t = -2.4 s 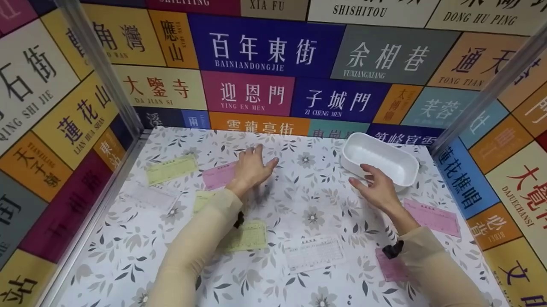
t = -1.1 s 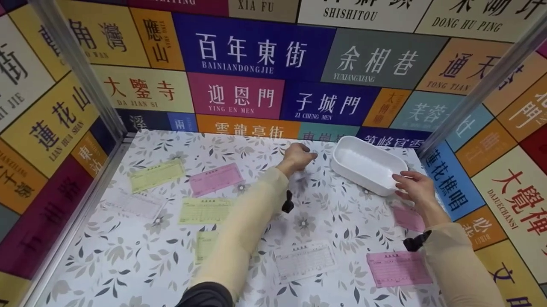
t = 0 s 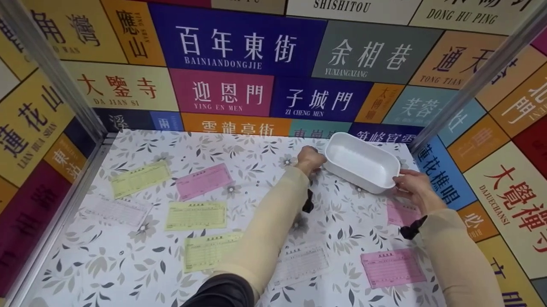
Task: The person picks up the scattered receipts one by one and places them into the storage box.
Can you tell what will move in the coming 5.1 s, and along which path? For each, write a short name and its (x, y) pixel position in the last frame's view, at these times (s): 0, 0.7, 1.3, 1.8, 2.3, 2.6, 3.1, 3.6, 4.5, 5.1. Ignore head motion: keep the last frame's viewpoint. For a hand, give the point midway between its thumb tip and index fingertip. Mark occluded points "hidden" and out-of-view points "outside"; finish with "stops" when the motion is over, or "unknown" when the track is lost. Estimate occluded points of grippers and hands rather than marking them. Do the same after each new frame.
white plastic storage box: (362, 163) (360, 165) (356, 165) (346, 166) (329, 166) (319, 166) (302, 168) (290, 174) (285, 181) (286, 182)
left hand: (326, 152) (328, 151) (324, 153) (314, 156) (300, 161) (290, 163) (272, 167) (259, 176) (249, 185) (210, 170)
right hand: (401, 170) (399, 171) (395, 171) (386, 170) (369, 165) (359, 164) (341, 164) (329, 168) (324, 173) (325, 173)

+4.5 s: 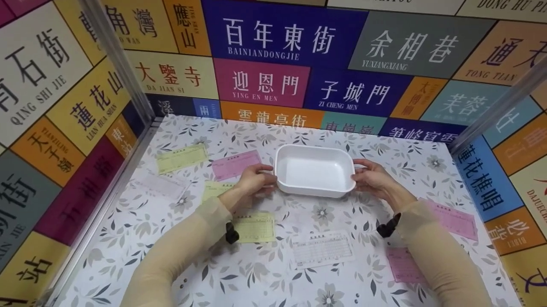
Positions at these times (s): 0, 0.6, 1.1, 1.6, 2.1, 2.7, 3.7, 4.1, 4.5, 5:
yellow receipt: (182, 159) (182, 159) (182, 159) (182, 159) (182, 159) (190, 153) (193, 152) (194, 143) (215, 134) (247, 132)
left hand: (280, 171) (244, 154) (202, 145) (181, 147) (182, 152) (182, 157) (183, 144) (188, 135) (209, 126) (240, 124)

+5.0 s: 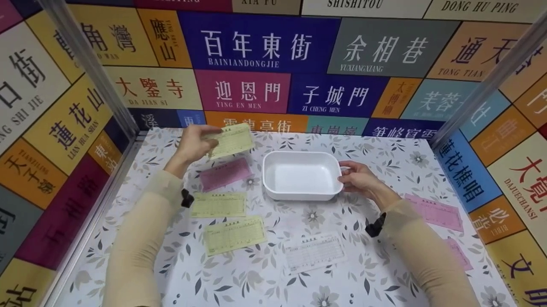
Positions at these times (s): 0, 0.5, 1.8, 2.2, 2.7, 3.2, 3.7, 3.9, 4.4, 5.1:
yellow receipt: (231, 142) (266, 152) (299, 178) (301, 185) stops
left hand: (225, 133) (260, 141) (296, 166) (296, 160) (270, 148) (230, 154) (220, 164) (219, 167) (219, 170) (220, 173)

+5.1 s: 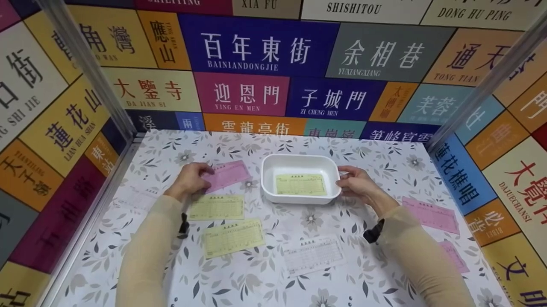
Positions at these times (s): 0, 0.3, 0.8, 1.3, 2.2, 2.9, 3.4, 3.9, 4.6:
pink receipt: (226, 176) (226, 175) (225, 173) (228, 162) (268, 157) (300, 175) (301, 179) stops
left hand: (219, 175) (217, 173) (214, 167) (218, 154) (256, 149) (291, 164) (292, 169) (289, 162) (259, 159)

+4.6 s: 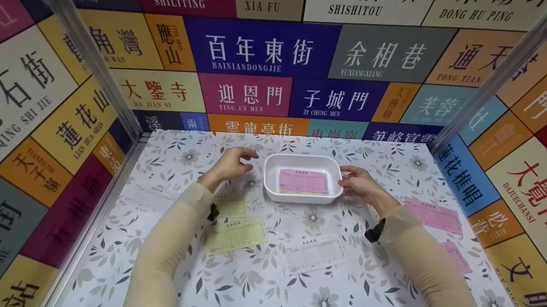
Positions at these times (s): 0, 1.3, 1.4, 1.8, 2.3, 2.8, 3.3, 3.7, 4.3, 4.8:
white receipt: (150, 199) (150, 199) (150, 199) (150, 199) (150, 199) (164, 193) (160, 196) (163, 188) (185, 162) (216, 158)
left hand: (261, 158) (185, 184) (181, 185) (169, 187) (163, 190) (159, 192) (150, 187) (150, 177) (169, 156) (203, 151)

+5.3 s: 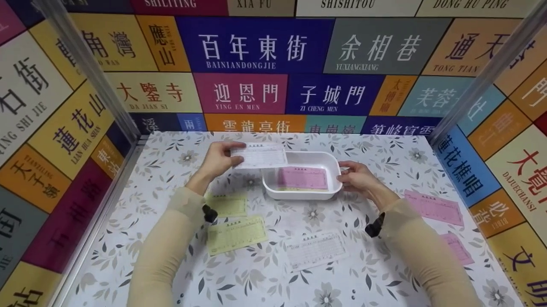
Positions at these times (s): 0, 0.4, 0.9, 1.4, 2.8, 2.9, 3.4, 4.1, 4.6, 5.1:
white receipt: (261, 155) (289, 166) (300, 175) (304, 180) stops
yellow receipt: (227, 205) (227, 205) (227, 205) (227, 205) (227, 205) (227, 205) (219, 202) (215, 203) (217, 193) (229, 180)
left hand: (250, 149) (280, 156) (294, 165) (286, 157) (218, 191) (217, 194) (214, 201) (212, 196) (212, 184) (220, 171)

